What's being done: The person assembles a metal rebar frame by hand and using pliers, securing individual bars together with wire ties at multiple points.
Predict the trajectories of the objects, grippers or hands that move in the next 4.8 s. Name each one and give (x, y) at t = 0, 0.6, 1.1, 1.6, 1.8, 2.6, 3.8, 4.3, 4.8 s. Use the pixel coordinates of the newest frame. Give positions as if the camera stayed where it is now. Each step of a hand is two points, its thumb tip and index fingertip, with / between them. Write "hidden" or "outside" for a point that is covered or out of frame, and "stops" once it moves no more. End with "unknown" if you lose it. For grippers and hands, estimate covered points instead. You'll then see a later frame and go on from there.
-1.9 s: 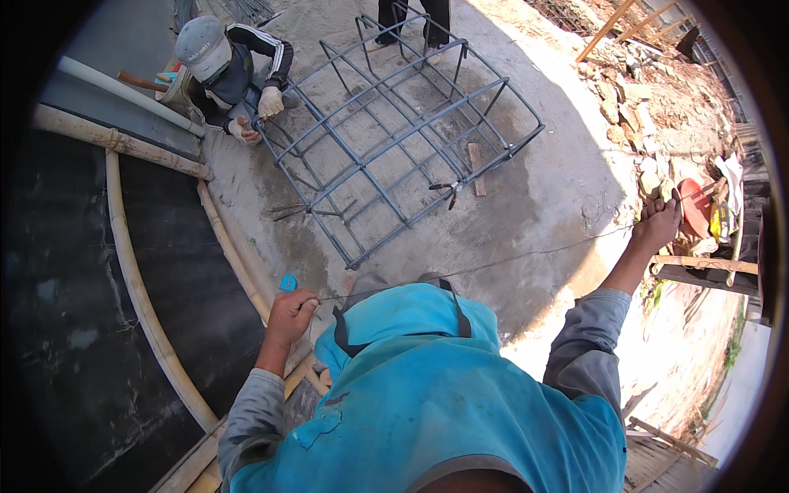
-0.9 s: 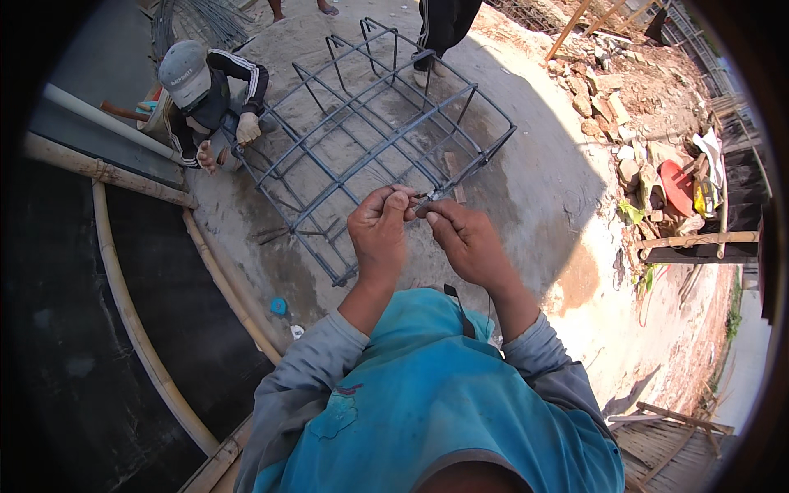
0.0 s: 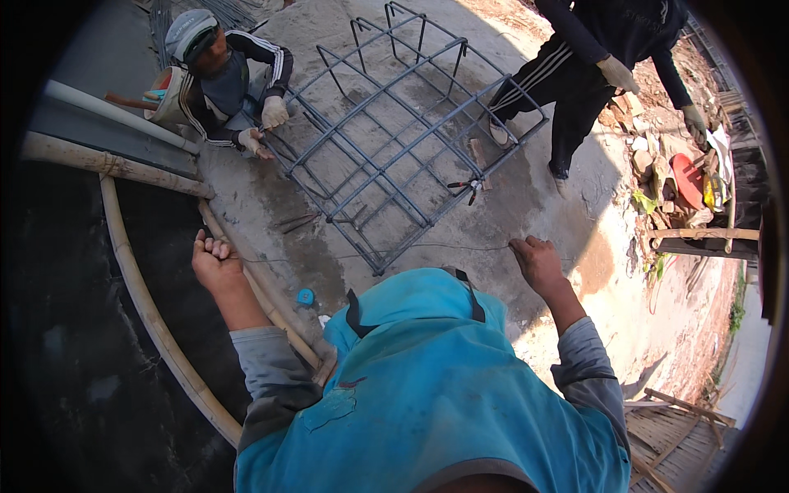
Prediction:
thin metal tie wire: (370, 253) (336, 187) (340, 204) (235, 220) (243, 223) (395, 187) (453, 146) (428, 132) (431, 147)
left hand: (197, 238)/(201, 229) (273, 159)/(283, 145) (262, 150)/(279, 131) (98, 189)/(100, 196) (101, 203)/(101, 207) (266, 154)/(270, 145) (406, 137)/(421, 139) (408, 146)/(403, 143) (427, 150)/(423, 148)
right hand: (519, 250)/(518, 243) (373, 214)/(363, 196) (377, 225)/(364, 212) (329, 246)/(333, 243) (362, 252)/(364, 244) (503, 196)/(496, 211) (464, 147)/(457, 147) (447, 119)/(441, 123) (441, 140)/(436, 146)

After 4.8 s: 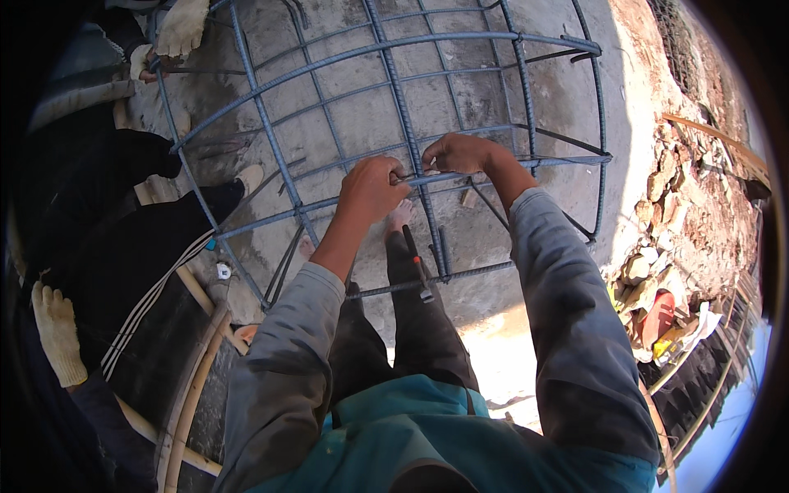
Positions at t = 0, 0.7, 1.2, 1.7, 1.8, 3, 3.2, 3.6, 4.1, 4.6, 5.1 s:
thin metal tie wire: (413, 175) (413, 179) (429, 177) (414, 176) (413, 182) (431, 182) (421, 185) (423, 175) (424, 179) (424, 170) (497, 176)
left hand: (400, 188)/(398, 175) (412, 182)/(410, 175) (409, 176)/(410, 172) (413, 179)/(409, 171) (414, 182)/(410, 171) (410, 181)/(409, 176) (414, 182)/(413, 175) (424, 178)/(424, 172) (421, 170)/(422, 167) (421, 160)/(417, 156) (384, 183)/(387, 168)
right hand: (438, 168)/(426, 169) (425, 171)/(431, 176) (444, 184)/(448, 185) (410, 221)/(411, 200) (407, 218)/(407, 202) (444, 196)/(438, 198) (423, 213)/(419, 208) (435, 162)/(442, 163) (437, 187)/(441, 183) (427, 180)/(438, 183) (438, 180)/(442, 184)

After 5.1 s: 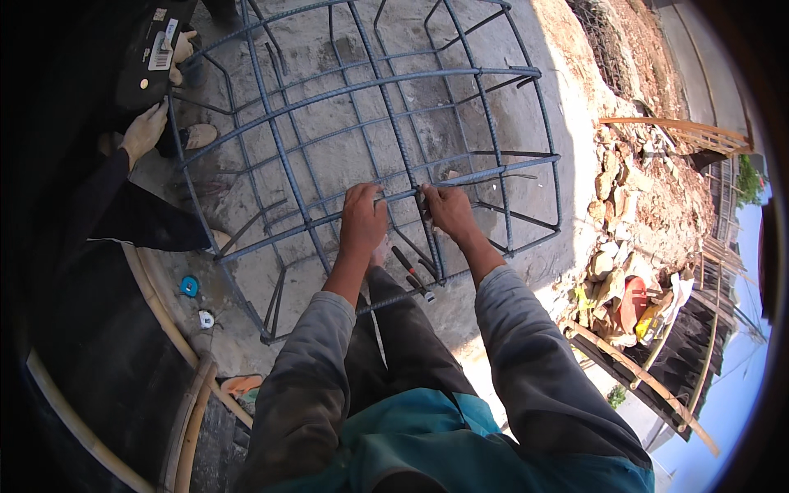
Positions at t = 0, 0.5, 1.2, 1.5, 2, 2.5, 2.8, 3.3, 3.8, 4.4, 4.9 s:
thin metal tie wire: (475, 181) (502, 193) (442, 230) (461, 246) (461, 246) (436, 231) (426, 210) (428, 215) (422, 208) (439, 201) (418, 223)
pliers with black and orange handles: (413, 272) (413, 272) (413, 272) (413, 272) (433, 319) (551, 267) (514, 196) (468, 185) (463, 181) (456, 181) (471, 180)
left hand: (378, 202)/(380, 188) (378, 205)/(377, 189) (377, 204)/(376, 184) (416, 312)/(417, 285) (445, 329)/(434, 313) (416, 223)/(416, 222) (420, 212)/(431, 206) (418, 224)/(427, 219) (416, 219)/(425, 213) (454, 207)/(460, 195) (424, 248)/(422, 240)
right hand: (422, 196)/(426, 201) (428, 193)/(429, 185) (415, 188)/(421, 190) (531, 272)/(519, 268) (421, 321)/(428, 298) (539, 324)/(536, 316) (541, 210)/(534, 194) (493, 193)/(486, 168) (493, 197)/(486, 172) (487, 209)/(475, 178) (510, 196)/(500, 189)

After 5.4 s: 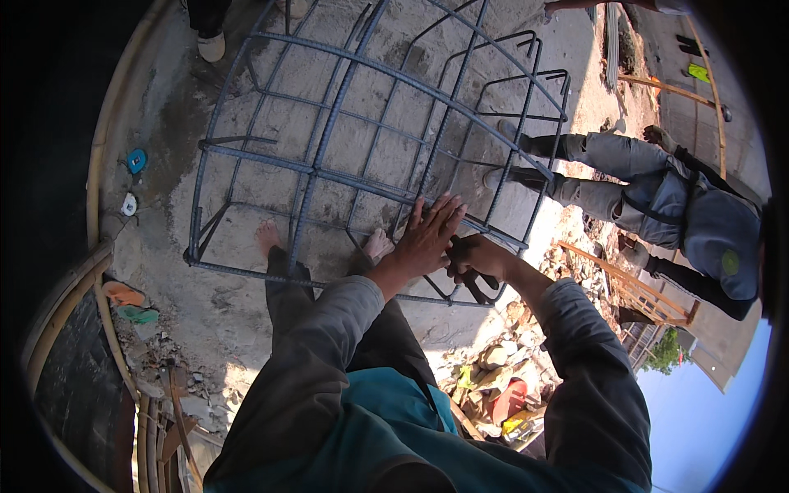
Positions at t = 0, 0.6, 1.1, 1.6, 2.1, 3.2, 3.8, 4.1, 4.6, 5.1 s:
pliers with black and orange handles: (466, 265) (481, 232) (467, 235) (484, 218) (466, 226) (477, 228) (459, 232) (463, 227) (453, 242) (439, 251)
left hand: (449, 256)/(465, 211) (467, 234)/(475, 207) (459, 211)/(462, 220) (474, 201)/(465, 204) (456, 202)/(467, 212) (456, 205)/(456, 206) (433, 207)/(446, 207) (435, 207)/(446, 208) (442, 214)/(447, 220) (432, 219)/(433, 222)
right hand: (454, 259)/(452, 266) (506, 248)/(507, 223) (475, 273)/(473, 279) (499, 250)/(513, 205) (491, 250)/(505, 263) (502, 250)/(508, 245) (497, 250)/(505, 238) (480, 267)/(504, 235) (482, 268)/(475, 271) (469, 272)/(449, 273)

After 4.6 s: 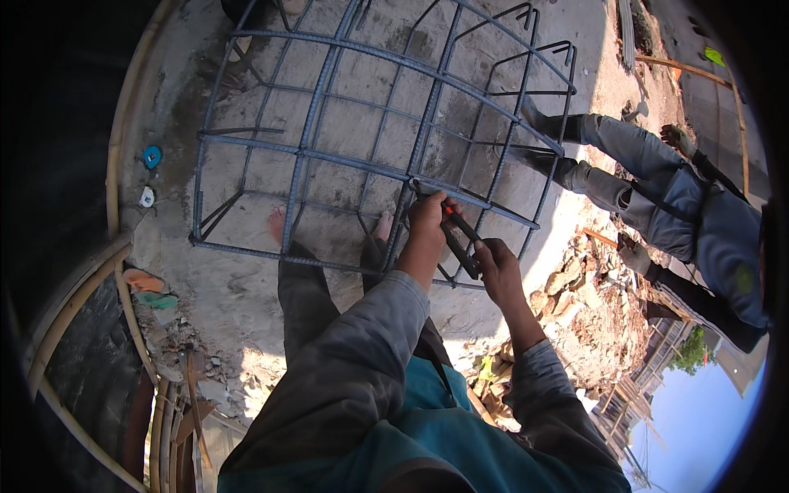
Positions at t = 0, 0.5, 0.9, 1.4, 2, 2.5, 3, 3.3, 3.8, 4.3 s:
thin metal tie wire: hidden hidden hidden (389, 200) (315, 274) (327, 313) (345, 369) (439, 337) (400, 387) (373, 344)
pliers with black and orange handles: (450, 219) (437, 229) (421, 228) (420, 245) (534, 266) (532, 213) (500, 207) (507, 211) stops
left hand: (440, 192)/(446, 197) (431, 198)/(433, 201) (408, 192)/(421, 203) (382, 199)/(378, 195) (309, 281)/(310, 276) (278, 323)/(286, 317) (338, 328)/(346, 326) (438, 321)/(444, 317) (324, 353)/(351, 342) (263, 259)/(279, 267)
right hand: (478, 245)/(475, 249) (469, 252)/(449, 254) (432, 264)/(443, 256) (425, 281)/(412, 255) (532, 269)/(529, 254) (526, 217)/(531, 208) (510, 227)/(515, 220) (443, 347)/(429, 322) (419, 397)/(386, 399) (405, 363)/(381, 368)

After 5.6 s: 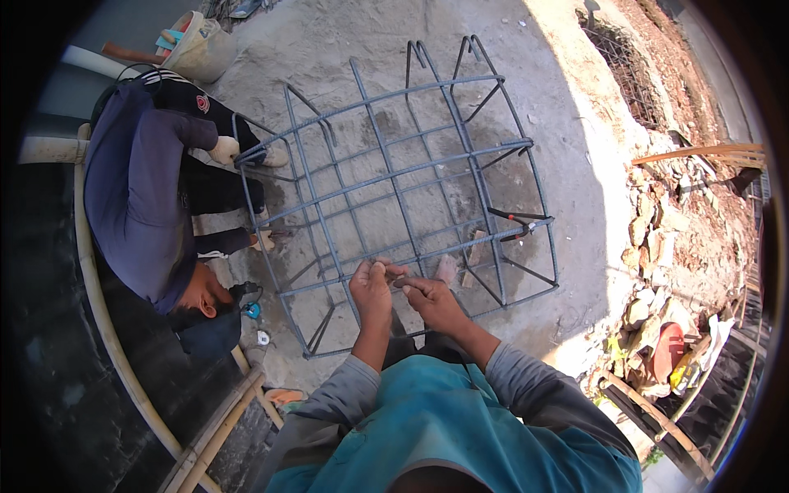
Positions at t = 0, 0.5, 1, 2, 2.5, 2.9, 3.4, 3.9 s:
thin metal tie wire: (398, 280) (410, 211) (416, 193) (387, 176) (377, 184) (377, 185) (393, 178) (387, 183)
left hand: (377, 260)/(385, 262) (372, 184)/(371, 179) (377, 177)/(380, 181) (376, 176)/(375, 175) (374, 183)/(380, 179) (378, 187)/(380, 183) (388, 181)/(387, 179) (390, 178)/(389, 176)
right hand: (405, 294)/(396, 288) (422, 228)/(419, 220) (435, 203)/(431, 198) (396, 176)/(400, 179) (395, 181)/(392, 184) (396, 181)/(392, 185) (404, 174)/(407, 176) (389, 202)/(389, 197)

